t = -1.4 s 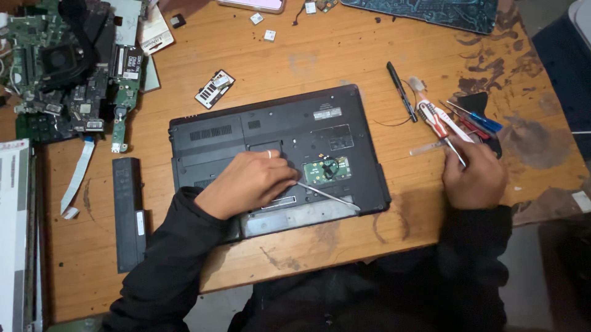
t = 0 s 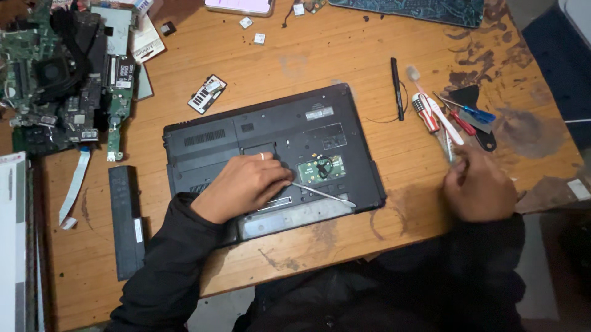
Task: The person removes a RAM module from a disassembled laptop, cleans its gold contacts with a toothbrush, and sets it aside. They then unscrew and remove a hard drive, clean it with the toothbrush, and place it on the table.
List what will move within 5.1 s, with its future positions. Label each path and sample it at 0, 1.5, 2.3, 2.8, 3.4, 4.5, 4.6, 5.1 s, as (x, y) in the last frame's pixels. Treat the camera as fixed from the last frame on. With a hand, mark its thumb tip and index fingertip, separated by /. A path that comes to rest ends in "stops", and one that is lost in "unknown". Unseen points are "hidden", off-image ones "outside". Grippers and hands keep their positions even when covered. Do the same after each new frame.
metal spudger: (321, 194) (341, 121) (370, 129) (398, 92) (351, 97) (352, 101) stops
black memory bay cover: (260, 150) (263, 175) (119, 162) (133, 175) stops
left hand: (287, 185)/(288, 178) (279, 190)/(275, 162) (155, 170)/(151, 159) (128, 179)/(128, 154) (260, 175)/(256, 155) (258, 152)/(242, 119) (257, 151)/(242, 120) (240, 127)/(235, 120)
right hand: (458, 163)/(459, 150) (358, 114)/(348, 114) (411, 78)/(394, 111) (466, 75)/(431, 108) (355, 115)/(365, 111) (271, 215)/(264, 187) (270, 215)/(263, 185) (271, 197)/(272, 174)

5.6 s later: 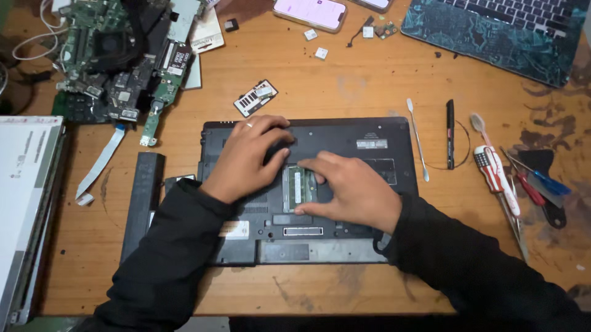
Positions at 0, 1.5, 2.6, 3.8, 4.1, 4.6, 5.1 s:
green RAM module: (301, 187) (315, 155) stops
left hand: (284, 155)/(288, 140) (291, 168)/(290, 140) (290, 170)/(294, 143) stops
right hand: (298, 214)/(299, 165) (335, 157)/(323, 143) (327, 172)/(320, 144) stops

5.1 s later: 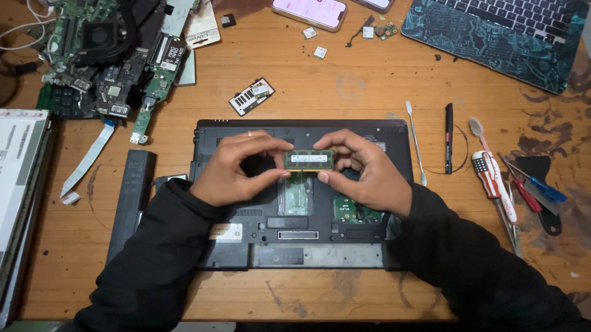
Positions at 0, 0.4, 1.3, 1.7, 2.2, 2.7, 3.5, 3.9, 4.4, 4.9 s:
green RAM module: (308, 160) (308, 161) (309, 162) (307, 159) (309, 173) (309, 179) (307, 177) (304, 177) (293, 162) (292, 160)
pink and white toothbrush: (493, 171) (493, 171) (493, 171) (493, 171) (493, 171) (493, 171) (493, 171) (493, 171) (492, 159) (492, 151)
left hand: (286, 177)/(291, 149) (287, 177)/(291, 150) (286, 179)/(291, 151) (284, 173)/(289, 146) (287, 178)/(290, 158) (292, 185)/(291, 173) (294, 207)/(315, 142) (293, 207)/(309, 146) (291, 198)/(285, 137) (291, 195)/(282, 136)
right hand: (322, 178)/(317, 150) (322, 178)/(316, 152) (322, 178)/(316, 152) (322, 178)/(320, 138) (332, 176)/(319, 161) (322, 176)/(314, 170) (324, 164)/(317, 174) (320, 164)/(316, 177) (445, 109)/(471, 117) (487, 129)/(497, 130)

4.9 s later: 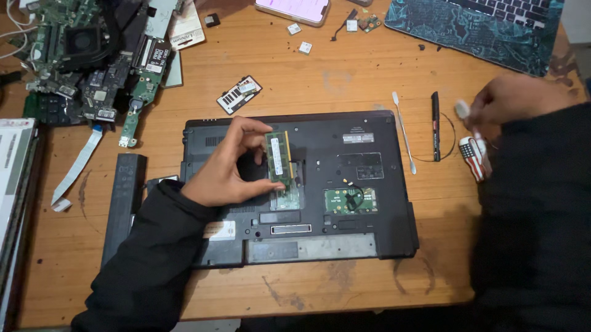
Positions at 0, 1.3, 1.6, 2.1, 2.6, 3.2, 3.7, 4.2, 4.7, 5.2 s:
green RAM module: (279, 156) (279, 165) (283, 171) (283, 170) (279, 165) (286, 169) (289, 181) (286, 177) (284, 176) (282, 175)
pink and white toothbrush: (477, 140) (326, 170) (332, 162) (337, 158) (334, 170) (330, 177) (333, 170) (335, 172) (336, 173) (338, 166)
left hand: (279, 191)/(268, 133) (277, 195)/(272, 146) (276, 200)/(276, 148) (276, 202)/(273, 149) (275, 196)/(270, 144) (279, 200)/(278, 152) (282, 208)/(284, 157) (279, 209)/(280, 155) (278, 209)/(277, 152) (275, 210)/(277, 151)
right hand: (471, 119)/(481, 119) (305, 187)/(312, 183) (308, 171)/(317, 171) (315, 161)/(323, 167) (310, 185)/(322, 187) (305, 198)/(318, 195) (306, 182)/(319, 181) (314, 187)/(327, 187) (312, 189)/(325, 188) (319, 171)/(329, 178)

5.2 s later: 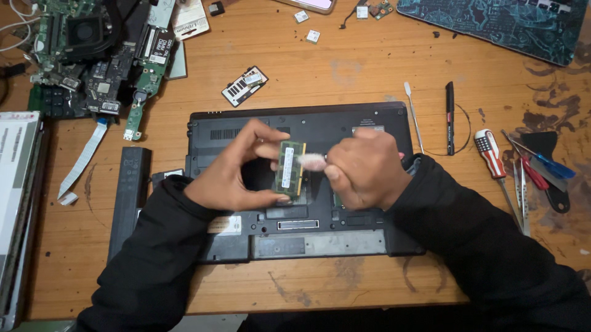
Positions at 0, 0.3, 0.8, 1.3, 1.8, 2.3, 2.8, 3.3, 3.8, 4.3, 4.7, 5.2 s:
green RAM module: (290, 168) (287, 164) (287, 165) (287, 167) (287, 165) (286, 165) (287, 169) (289, 174) (290, 175) (294, 183) (310, 175) (315, 167)
pink and white toothbrush: (349, 160) (347, 169) (345, 174) (347, 171) (348, 169) (349, 169) (354, 163) (354, 161) (355, 157) (353, 168) (347, 176) (350, 175)
left hand: (282, 204)/(285, 143) (283, 201)/(281, 139) (284, 203)/(282, 141) (285, 205)/(281, 141) (283, 204)/(282, 141) (283, 203)/(280, 141) (281, 204)/(281, 141) (278, 208)/(285, 145) (279, 211)/(291, 148) (283, 219)/(297, 159) (290, 217)/(301, 166) (300, 193)/(315, 141)
right hand: (328, 164)/(339, 171) (323, 185)/(335, 184) (325, 191)/(336, 190) (324, 189)/(334, 187) (327, 184)/(337, 185) (326, 185)/(337, 182) (334, 175)/(347, 179) (331, 174)/(342, 176) (333, 166)/(344, 170) (322, 187)/(339, 170) (327, 191)/(327, 178) (316, 185)/(333, 169)

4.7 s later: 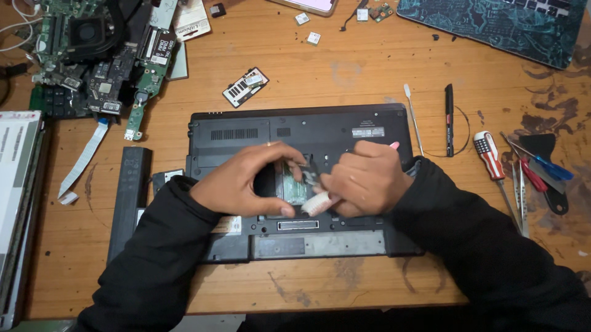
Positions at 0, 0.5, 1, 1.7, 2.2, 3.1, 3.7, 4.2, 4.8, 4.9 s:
green RAM module: (310, 175) (315, 167) (312, 167) (301, 159) (296, 143) (299, 159) (290, 154) (289, 158) (289, 162) (289, 163)
pink and white toothbrush: (347, 177) (350, 175) (353, 183) (365, 140) (342, 153) (348, 150) (343, 163) (342, 169) (345, 162) (345, 151)
left hand: (290, 218)/(301, 167) (300, 193)/(315, 141) (299, 189)/(308, 136) (293, 194)/(295, 126) (289, 177)/(286, 113) (288, 195)/(293, 128) (281, 190)/(283, 119) (279, 194)/(284, 122) (277, 197)/(287, 124) (276, 199)/(287, 126)
right hand: (327, 192)/(327, 179) (316, 185)/(333, 170) (324, 173)/(333, 170) (337, 146)/(354, 128) (329, 149)/(336, 147) (336, 145)/(343, 142) (329, 169)/(340, 159) (328, 177)/(338, 170) (331, 168)/(337, 162) (336, 148)/(342, 147)

